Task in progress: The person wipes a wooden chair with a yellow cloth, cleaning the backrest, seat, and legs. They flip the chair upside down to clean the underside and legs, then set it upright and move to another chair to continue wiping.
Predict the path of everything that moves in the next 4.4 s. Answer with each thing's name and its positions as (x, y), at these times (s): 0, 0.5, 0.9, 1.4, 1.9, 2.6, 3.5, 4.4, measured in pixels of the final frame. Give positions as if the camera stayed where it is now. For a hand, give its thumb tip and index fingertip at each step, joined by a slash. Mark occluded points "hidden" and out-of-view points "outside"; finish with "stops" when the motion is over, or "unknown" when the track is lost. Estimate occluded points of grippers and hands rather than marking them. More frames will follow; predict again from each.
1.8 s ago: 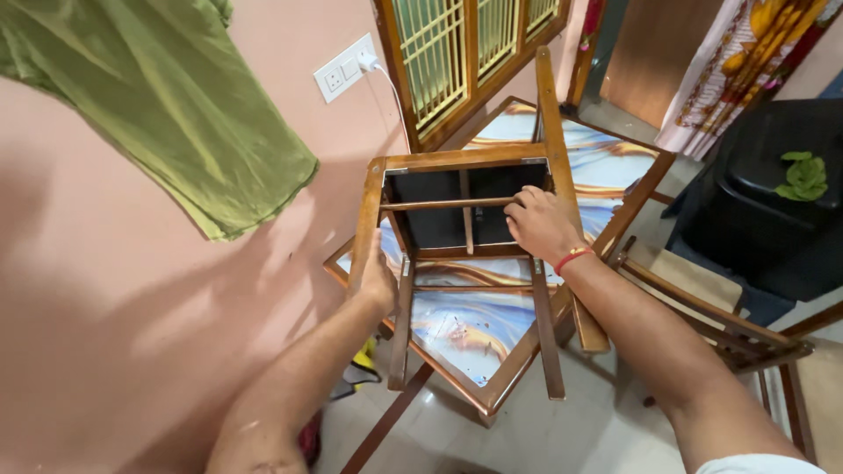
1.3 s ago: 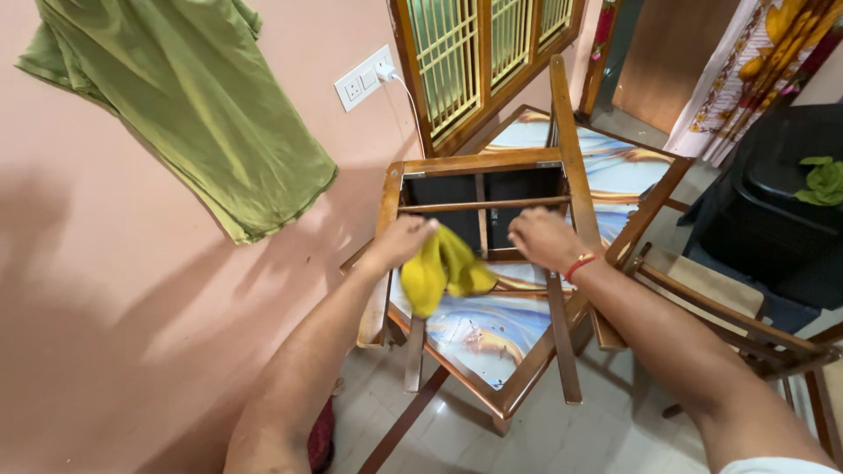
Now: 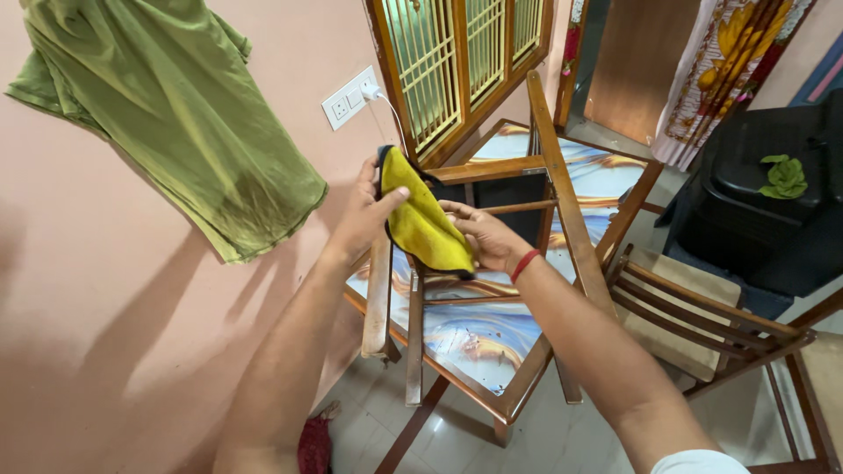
yellow and black cloth: (421, 220) (461, 225) (482, 228) (497, 216) (577, 268) (541, 210) (584, 297) (563, 206)
wooden chair with beige seat: (474, 204) (474, 204) (474, 204) (474, 204) (474, 204) (485, 202) (479, 215) (464, 229)
left hand: (402, 195)/(394, 160) (410, 205)/(411, 203) (430, 202)/(420, 208) (487, 186)/(493, 174) (555, 226)/(553, 216) (424, 244)/(412, 210) (419, 248)/(409, 211) (397, 255)/(374, 236)
right hand: (448, 217)/(436, 206) (491, 194)/(498, 195) (509, 186)/(523, 193) (526, 173)/(527, 159) (578, 242)/(595, 202) (548, 189)/(554, 169) (575, 331)/(579, 290) (536, 214)/(530, 200)

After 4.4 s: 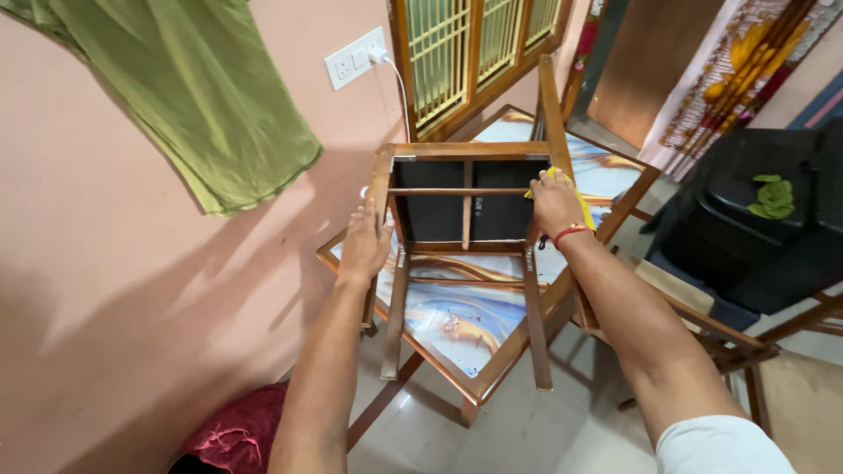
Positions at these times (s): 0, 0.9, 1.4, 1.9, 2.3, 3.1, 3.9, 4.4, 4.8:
yellow and black cloth: (564, 191) (376, 156) (367, 229) (350, 274) (359, 237) (365, 273) (382, 218) (426, 167) (458, 188)
wooden chair with beige seat: (468, 201) (438, 188) (438, 203) (426, 204) (432, 196) (431, 200) (460, 202) (499, 216) (442, 190)
left hand: (390, 223)/(367, 201) (333, 211)/(349, 203) (320, 220)/(341, 213) (326, 234)/(367, 245) (324, 242)/(353, 240) (329, 255)/(352, 237) (343, 178)/(373, 159) (367, 122)/(414, 95) (409, 135)/(456, 113)
right hand: (536, 196)/(531, 181) (361, 184)/(368, 162) (356, 265)/(359, 239) (360, 313)/(342, 286) (347, 251)/(363, 224) (370, 304)/(365, 273) (380, 245)/(384, 211) (420, 190)/(436, 155) (446, 210)/(463, 179)

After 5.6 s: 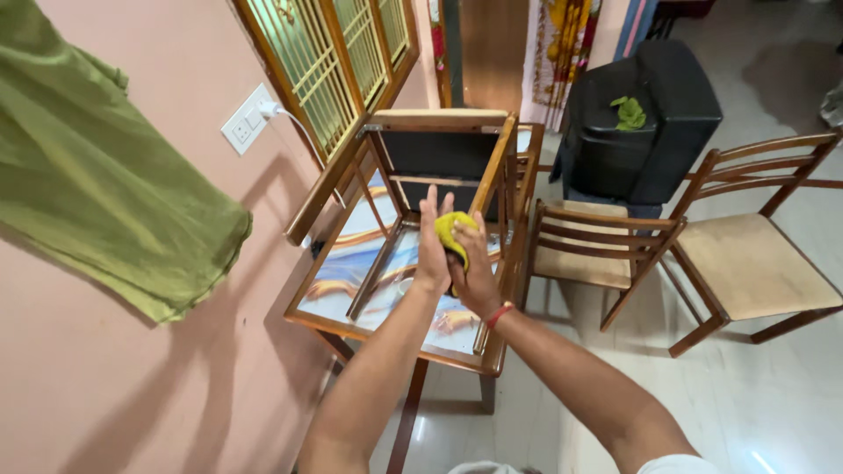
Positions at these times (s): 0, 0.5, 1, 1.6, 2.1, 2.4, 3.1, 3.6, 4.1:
yellow and black cloth: (453, 233) (492, 219) (508, 148) (495, 187) (517, 154) (492, 148) (473, 149) (410, 147) (383, 145)
wooden chair with beige seat: (435, 178) (455, 182) (445, 181) (451, 179) (447, 187) (446, 185) (453, 183) (446, 185) (450, 178)
left hand: (419, 203)/(432, 184) (467, 213)/(454, 199) (504, 219)/(467, 204) (504, 219)/(469, 203) (455, 216)/(430, 194) (370, 192)/(345, 169) (372, 195)/(342, 177) (371, 195)/(336, 174) (359, 186)/(330, 175)
right hand: (448, 254)/(450, 231) (493, 227)/(493, 207) (509, 143)/(513, 121) (506, 197)/(498, 179) (497, 146)/(495, 146) (449, 142)/(447, 141) (480, 143)/(474, 135) (417, 141)/(410, 129) (371, 130)/(372, 114)

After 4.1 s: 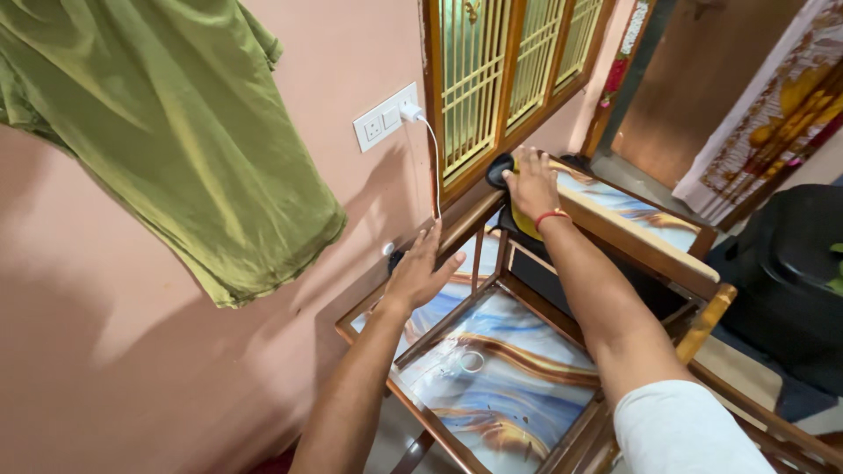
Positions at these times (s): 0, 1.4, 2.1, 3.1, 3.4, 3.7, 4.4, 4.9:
yellow and black cloth: (514, 195) (396, 358) (396, 323) (448, 362) (465, 338) (534, 329) (527, 248) (518, 291)
wooden chair with beige seat: (580, 263) (584, 274) (587, 272) (621, 264) stops
left hand: (462, 255)/(434, 219) (410, 280)/(418, 255) (405, 301)/(394, 262) (444, 332)/(447, 330) (462, 313)/(479, 323) (486, 337)/(482, 316) (496, 324)/(484, 284) (503, 321)/(485, 285)
right hand: (507, 173)/(517, 152) (382, 308)/(397, 278) (564, 361)/(578, 326) (498, 398)/(513, 374) (450, 356)/(475, 326) (524, 337)/(547, 326) (526, 263)/(520, 245) (526, 290)/(526, 280)

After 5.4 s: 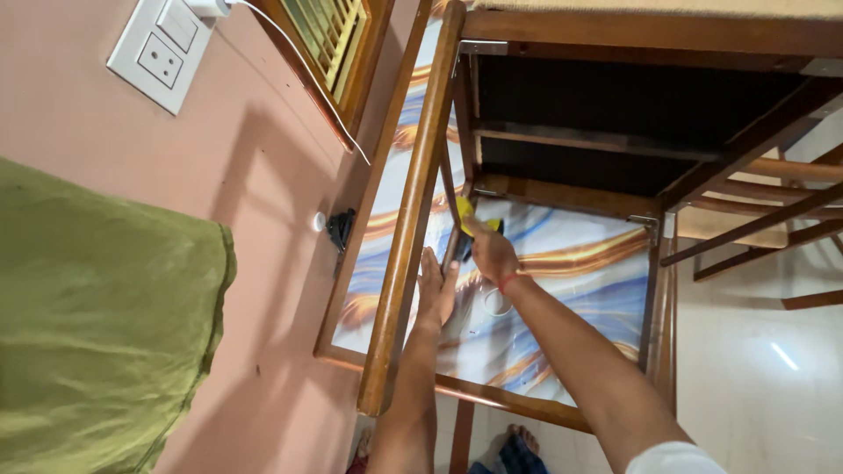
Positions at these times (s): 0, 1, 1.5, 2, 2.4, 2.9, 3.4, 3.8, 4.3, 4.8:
yellow and black cloth: (472, 221) (432, 362) (498, 176) (544, 190) (661, 256) (662, 244) (644, 239) (612, 241) (752, 132) (637, 151)
left hand: (456, 264)/(428, 248) (409, 297)/(392, 278) (483, 274)/(449, 233) (481, 280)/(451, 237) (475, 285)/(449, 239) stops
right hand: (480, 240)/(467, 220) (433, 376)/(418, 361) (497, 205)/(488, 179) (541, 214)/(531, 189) (623, 238)/(636, 221) (622, 240)/(632, 226) (612, 251)/(615, 229) (626, 252)/(624, 232) (705, 173)/(733, 132) (621, 187)/(666, 134)

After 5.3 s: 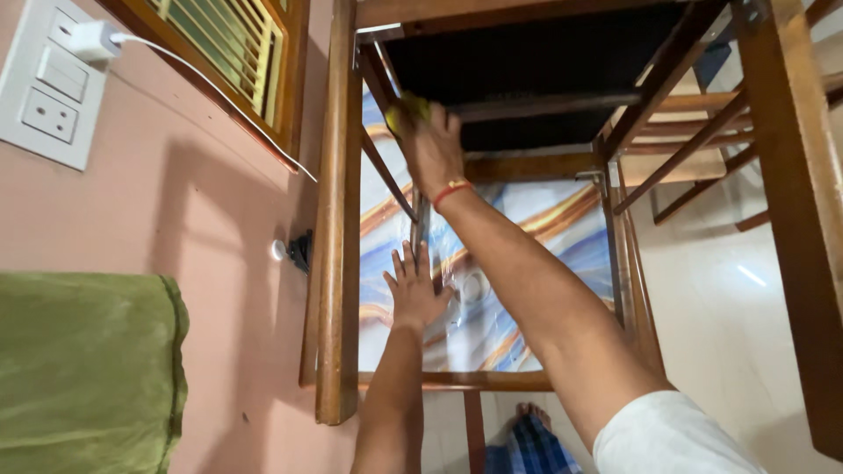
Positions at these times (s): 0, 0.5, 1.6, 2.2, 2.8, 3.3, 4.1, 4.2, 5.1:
yellow and black cloth: (406, 116) (431, 168) (589, 185) (597, 209) (641, 247) (643, 337) (747, 341) (775, 291) (715, 60)
wooden chair with beige seat: (514, 105) (514, 105) (514, 105) (514, 105) (514, 105) (514, 105) (514, 105) (514, 105) (486, 167)
left hand: (453, 290)/(421, 244) (455, 292)/(420, 246) (459, 296)/(430, 246) (462, 295)/(429, 246) (516, 335)/(492, 274) (608, 388)/(588, 336) (717, 317)/(638, 258) (751, 308)/(667, 239) (598, 76)/(522, 119)
right hand: (413, 137)/(396, 96) (451, 184)/(441, 156) (591, 193)/(600, 175) (586, 232)/(588, 210) (658, 264)/(633, 239) (668, 362)/(639, 335) (775, 337)/(768, 308) (797, 294)/(789, 254) (735, 61)/(742, 22)

